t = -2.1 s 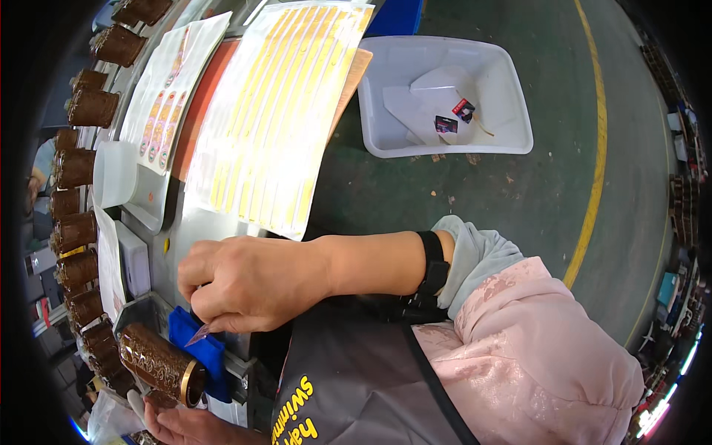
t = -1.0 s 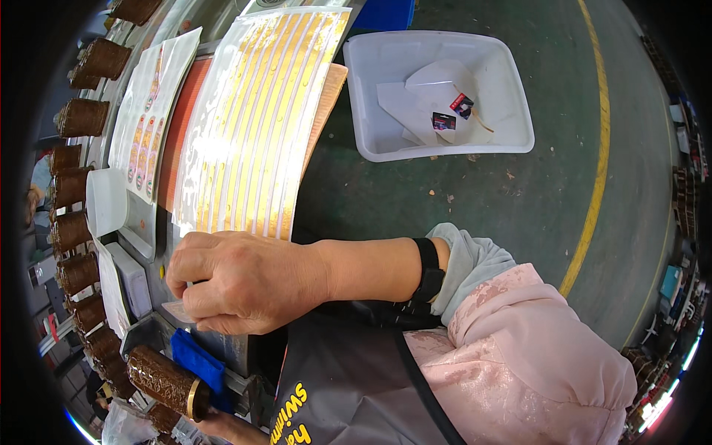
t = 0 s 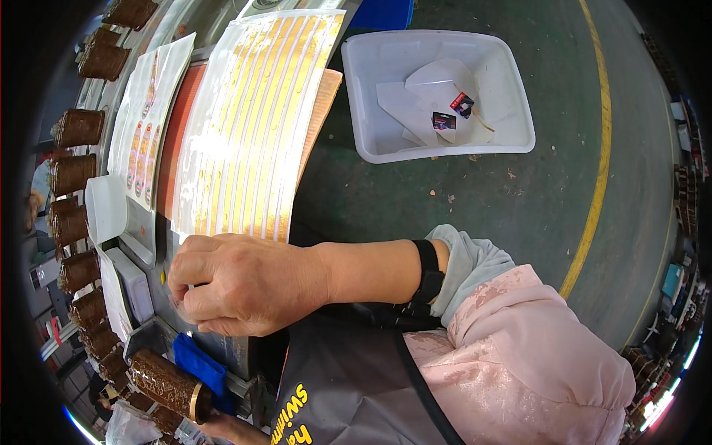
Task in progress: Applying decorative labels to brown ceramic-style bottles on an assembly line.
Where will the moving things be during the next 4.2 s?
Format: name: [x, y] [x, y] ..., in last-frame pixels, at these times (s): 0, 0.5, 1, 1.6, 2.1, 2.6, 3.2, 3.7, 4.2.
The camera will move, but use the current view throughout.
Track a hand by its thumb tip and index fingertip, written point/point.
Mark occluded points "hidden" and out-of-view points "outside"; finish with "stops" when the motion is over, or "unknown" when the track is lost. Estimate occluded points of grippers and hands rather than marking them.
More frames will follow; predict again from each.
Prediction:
square gold character decal: hidden hidden hidden [169, 344] [158, 394] [95, 190] [99, 282] [119, 353] [164, 368]
right hand: [210, 330]/[203, 319] [210, 328]/[204, 315] [208, 329]/[204, 316] [184, 349]/[177, 347] [166, 398]/[160, 391] [92, 192]/[94, 175] [116, 159]/[116, 155] [115, 353]/[113, 344] [160, 364]/[156, 357]

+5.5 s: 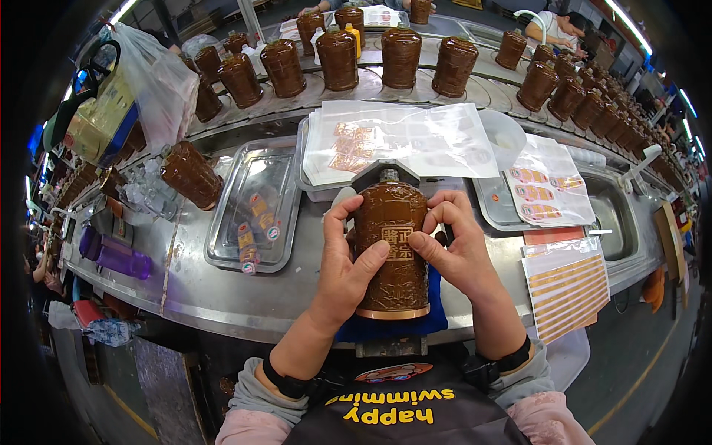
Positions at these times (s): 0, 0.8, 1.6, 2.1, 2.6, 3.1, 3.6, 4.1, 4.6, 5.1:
green squeegee card: hidden hidden [447, 227] [399, 306] [433, 278] [456, 242] [444, 237] [440, 252] hidden hidden
left hand: [385, 245]/[360, 199] [385, 246]/[363, 199] [385, 244]/[363, 198] [356, 228]/[352, 196] [382, 227]/[365, 190] [393, 254]/[392, 217] [383, 247]/[386, 223] [401, 270]/[400, 236] [389, 285]/[394, 251] [390, 277]/[391, 230]
right hand: [410, 241]/[430, 232] [411, 238]/[428, 229] [441, 212]/[446, 191] [410, 316]/[390, 301] [428, 281]/[420, 265] [453, 227]/[450, 217] [438, 222]/[433, 213] [430, 239]/[426, 232] [438, 259]/[414, 235] [436, 261]/[415, 237]

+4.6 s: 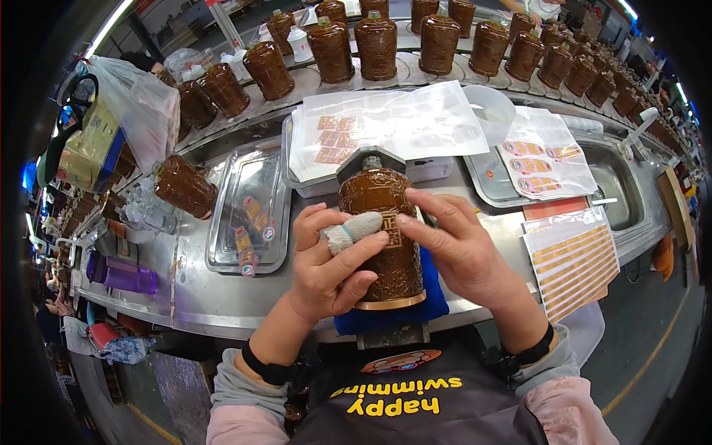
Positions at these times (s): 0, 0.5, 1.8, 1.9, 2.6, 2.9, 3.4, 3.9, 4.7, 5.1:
green squeegee card: hidden hidden [453, 234] [447, 235] [400, 287] [398, 234] [419, 173] [423, 276] [437, 240] [434, 241]
left hand: [380, 274]/[383, 239] [380, 265]/[376, 218] [406, 315]/[411, 257] [404, 316]/[407, 260] [388, 298]/[344, 237] [389, 293]/[347, 237] [386, 294]/[342, 238] [397, 318]/[349, 248] [369, 280]/[350, 226] [392, 299]/[378, 253]
right hand: [431, 243]/[401, 220] [430, 244]/[404, 222] [447, 228]/[448, 209] [440, 230]/[439, 210] [391, 272]/[386, 258] [406, 260]/[391, 248] [409, 197]/[412, 178] [416, 269]/[422, 253] [433, 226]/[435, 217] [429, 225]/[432, 219]

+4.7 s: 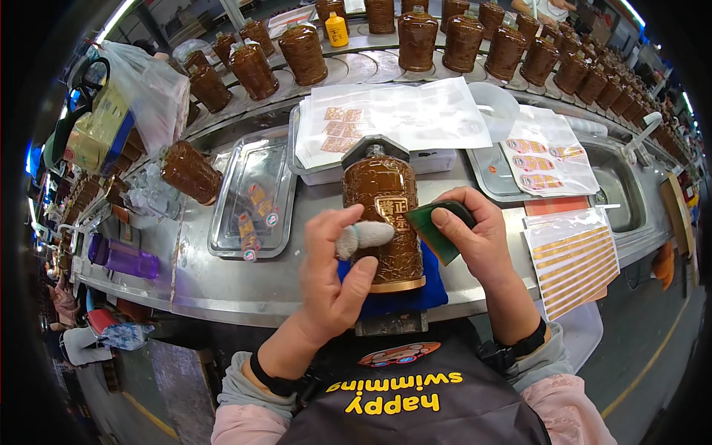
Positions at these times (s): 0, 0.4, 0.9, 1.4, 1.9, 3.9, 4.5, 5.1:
brown embossed bottle: [383, 220] [384, 220] [385, 220] [386, 220] [385, 221] [382, 232] [273, 377] [204, 434]
green squeegee card: [438, 229] [435, 230] [431, 236] [432, 237] [427, 218] hidden hidden hidden
left hand: [371, 263]/[354, 210] [392, 284]/[380, 238] [392, 286]/[372, 220] [399, 300]/[405, 230] [375, 276]/[374, 221] [358, 152]/[379, 164] [172, 380]/[176, 344] [196, 438]/[194, 440]
right hand: [434, 214]/[437, 207] [430, 214]/[434, 209] [427, 215]/[429, 218] [429, 220]/[431, 220] [418, 211]/[421, 200] [421, 294]/[426, 243] [348, 330]/[314, 321] [250, 287]/[231, 280]

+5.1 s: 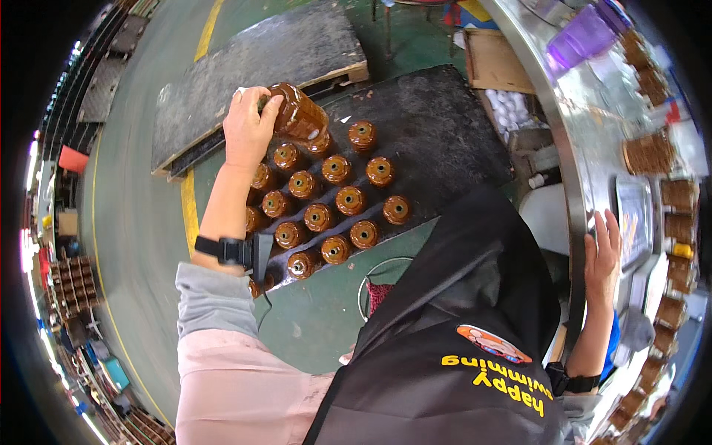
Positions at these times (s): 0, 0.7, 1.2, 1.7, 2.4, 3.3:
brown embossed bottle: [296, 113] [271, 128] [278, 137] stops
left hand: [280, 100]/[268, 94] [260, 118]/[251, 121] [272, 131]/[262, 134] [272, 226]/[270, 224] unknown
right hand: [594, 239]/[599, 215] [589, 223]/[608, 187] [590, 225]/[610, 189] [591, 207]/[608, 176] [575, 198]/[594, 165] [568, 197]/[586, 166]

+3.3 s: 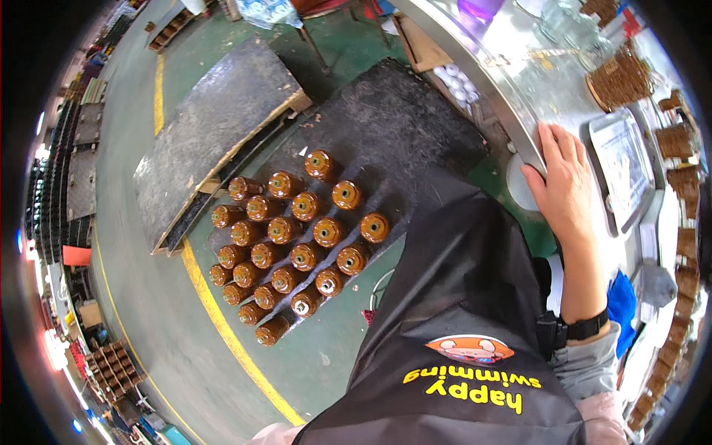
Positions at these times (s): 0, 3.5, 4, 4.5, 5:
green squeegee card: hidden hidden [561, 240] [538, 278] [522, 301]
brown embossed bottle: [307, 300] [302, 307] [301, 306] [259, 336] [460, 306]

